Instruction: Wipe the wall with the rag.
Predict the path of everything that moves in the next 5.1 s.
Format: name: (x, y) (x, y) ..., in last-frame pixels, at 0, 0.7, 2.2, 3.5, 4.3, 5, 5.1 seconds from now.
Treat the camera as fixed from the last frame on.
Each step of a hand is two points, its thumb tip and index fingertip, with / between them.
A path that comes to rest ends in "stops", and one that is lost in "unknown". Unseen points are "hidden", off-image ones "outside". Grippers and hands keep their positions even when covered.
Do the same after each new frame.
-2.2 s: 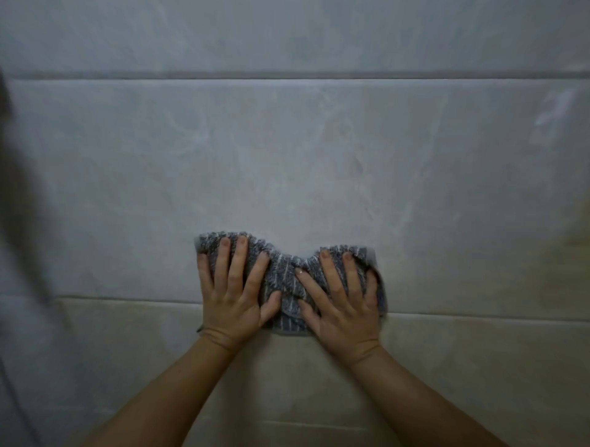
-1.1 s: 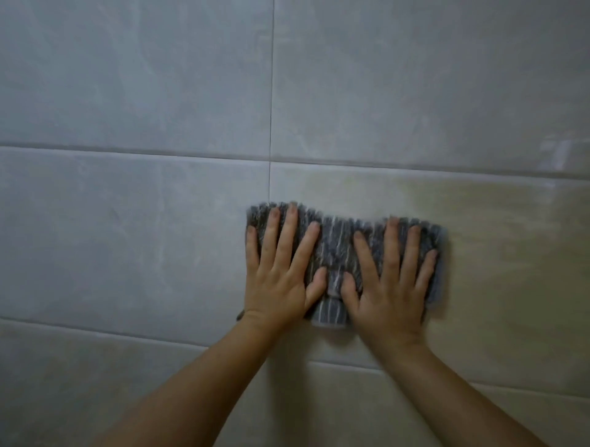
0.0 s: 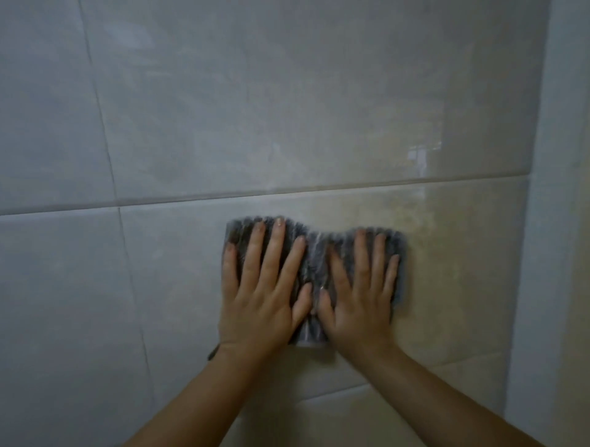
gray striped rag: (315, 281) (403, 224) (345, 315) (376, 354) (415, 268) (358, 238) (354, 266)
left hand: (302, 274)/(291, 228) (390, 220)/(369, 177) (323, 315)/(315, 273) (361, 361)/(352, 325) (402, 267)/(396, 232) (344, 241)/(330, 202) (346, 262)/(333, 223)
right hand: (320, 278)/(331, 234) (417, 221)/(426, 183) (350, 315)/(359, 281) (387, 347)/(387, 315) (422, 257)/(435, 220) (365, 238)/(371, 197) (360, 262)/(358, 224)

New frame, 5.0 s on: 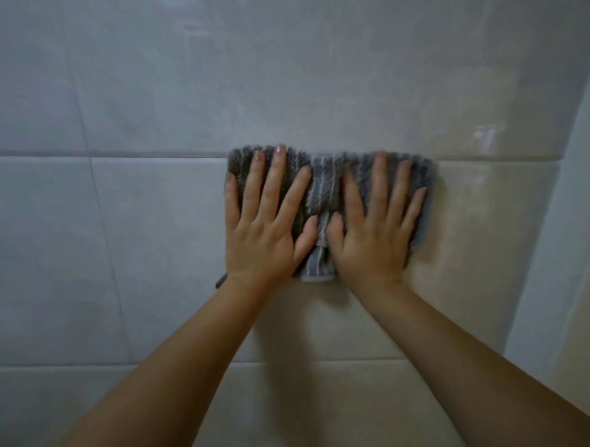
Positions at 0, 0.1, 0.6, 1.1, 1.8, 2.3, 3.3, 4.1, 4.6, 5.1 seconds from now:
gray striped rag: (325, 214) (319, 242) (439, 219) (396, 346) (346, 433) (251, 404) (327, 396) (284, 328) (282, 320) (361, 288)
left hand: (310, 215)/(299, 172) (311, 237)/(300, 194) (423, 230)/(419, 189) (377, 339)/(389, 311) (333, 361)/(339, 334) (250, 353)/(280, 368) (252, 396)/(255, 393) (214, 282)/(221, 272) (266, 323)/(265, 287) (341, 294)/(340, 255)
right hand: (335, 214)/(346, 171) (329, 239)/(331, 199) (448, 217)/(471, 179) (410, 343)/(431, 314) (338, 369)/(349, 342) (284, 379)/(284, 372) (371, 332)/(356, 288) (364, 283)/(364, 278) (304, 306)/(337, 281) (377, 271)/(410, 240)

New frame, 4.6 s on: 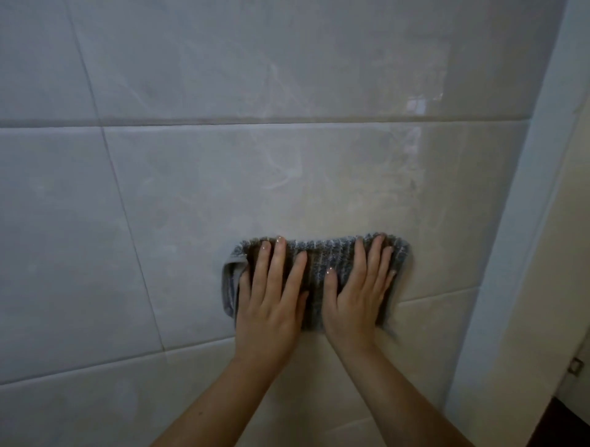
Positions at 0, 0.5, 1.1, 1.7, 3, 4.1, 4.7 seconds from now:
gray striped rag: (315, 281) (382, 243) (319, 257) (211, 277) (225, 364) (234, 394) (234, 399)
left hand: (300, 286)/(297, 253) (363, 251)/(363, 215) (296, 262)/(293, 228) (196, 289)/(188, 248) (210, 379)/(202, 345) (224, 407)/(218, 368) (227, 409)/(221, 374)
right hand: (334, 265)/(359, 240) (392, 226)/(419, 196) (329, 242)/(350, 210) (233, 264)/(254, 231) (239, 355)/(251, 323) (243, 395)/(249, 362) (241, 398)/(248, 372)

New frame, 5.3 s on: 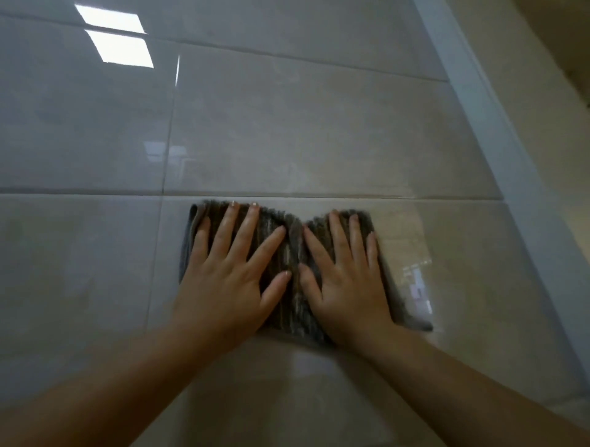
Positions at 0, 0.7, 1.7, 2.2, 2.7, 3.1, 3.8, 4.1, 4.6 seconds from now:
gray striped rag: (288, 275) (376, 239) (418, 211) (461, 265) (413, 282) (430, 325) (414, 320) (340, 345) (232, 296)
left hand: (284, 271)/(275, 226) (377, 243)/(360, 204) (428, 206)/(413, 173) (464, 271)/(446, 231) (420, 288)/(399, 247) (424, 329)/(407, 281) (409, 329)/(392, 279) (338, 352)/(323, 298) (200, 306)/(198, 253)
right hand: (302, 265)/(308, 223) (398, 233)/(401, 198) (427, 198)/(428, 170) (478, 258)/(478, 225) (436, 274)/(433, 237) (441, 314)/(449, 275) (435, 307)/(441, 267) (361, 335)/(363, 287) (244, 282)/(259, 236)

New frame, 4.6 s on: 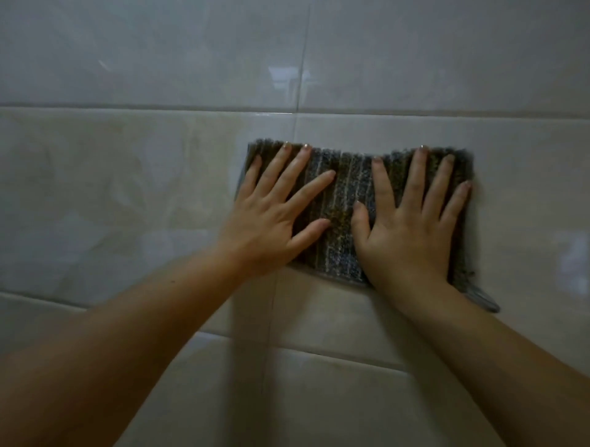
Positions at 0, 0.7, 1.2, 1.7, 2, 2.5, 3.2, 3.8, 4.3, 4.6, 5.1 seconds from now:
gray striped rag: (350, 216) (331, 279) (572, 324) outside (460, 320) (300, 234) (207, 134) (136, 135) (93, 136) (68, 179) (28, 169)
left hand: (321, 219)/(322, 172) (328, 287)/(317, 238) (554, 334)/(541, 268) outside (432, 323)/(431, 268) (271, 233)/(275, 188) (181, 129)/(192, 89) (111, 132)/(123, 94) (64, 135)/(75, 98) (43, 182)/(55, 145) (3, 172)/(5, 129)
right hand: (363, 204)/(385, 159) (347, 282)/(355, 236) outside outside (481, 313)/(507, 264) (306, 222)/(318, 179) (211, 122)/(241, 84) (133, 124)/(164, 88) (83, 128)/(115, 93) (67, 171)/(91, 135) (23, 161)/(42, 125)

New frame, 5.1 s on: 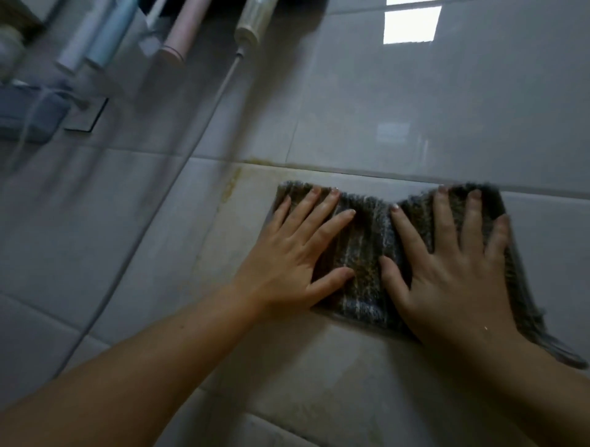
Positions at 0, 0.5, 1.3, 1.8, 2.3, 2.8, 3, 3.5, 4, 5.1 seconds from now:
gray striped rag: (383, 261) (314, 219) (266, 221) (398, 238) (269, 230) (309, 333) (285, 282) (296, 363) (273, 304) outside
left hand: (347, 261)/(347, 203) (283, 210)/(285, 164) (240, 218)/(237, 174) (363, 224)/(362, 174) (240, 230)/(236, 187) (267, 320)/(265, 266) (246, 279)/(243, 231) (263, 352)/(259, 295) (242, 299)/(235, 251) (589, 395)/(551, 310)
right hand: (387, 252)/(404, 204) (306, 217)/(325, 174) (255, 217)/(273, 169) (394, 229)/(427, 187) (260, 233)/(281, 183) (303, 330)/(328, 274) (277, 286)/(302, 235) (296, 375)/(328, 314) (271, 323)/(295, 267) outside

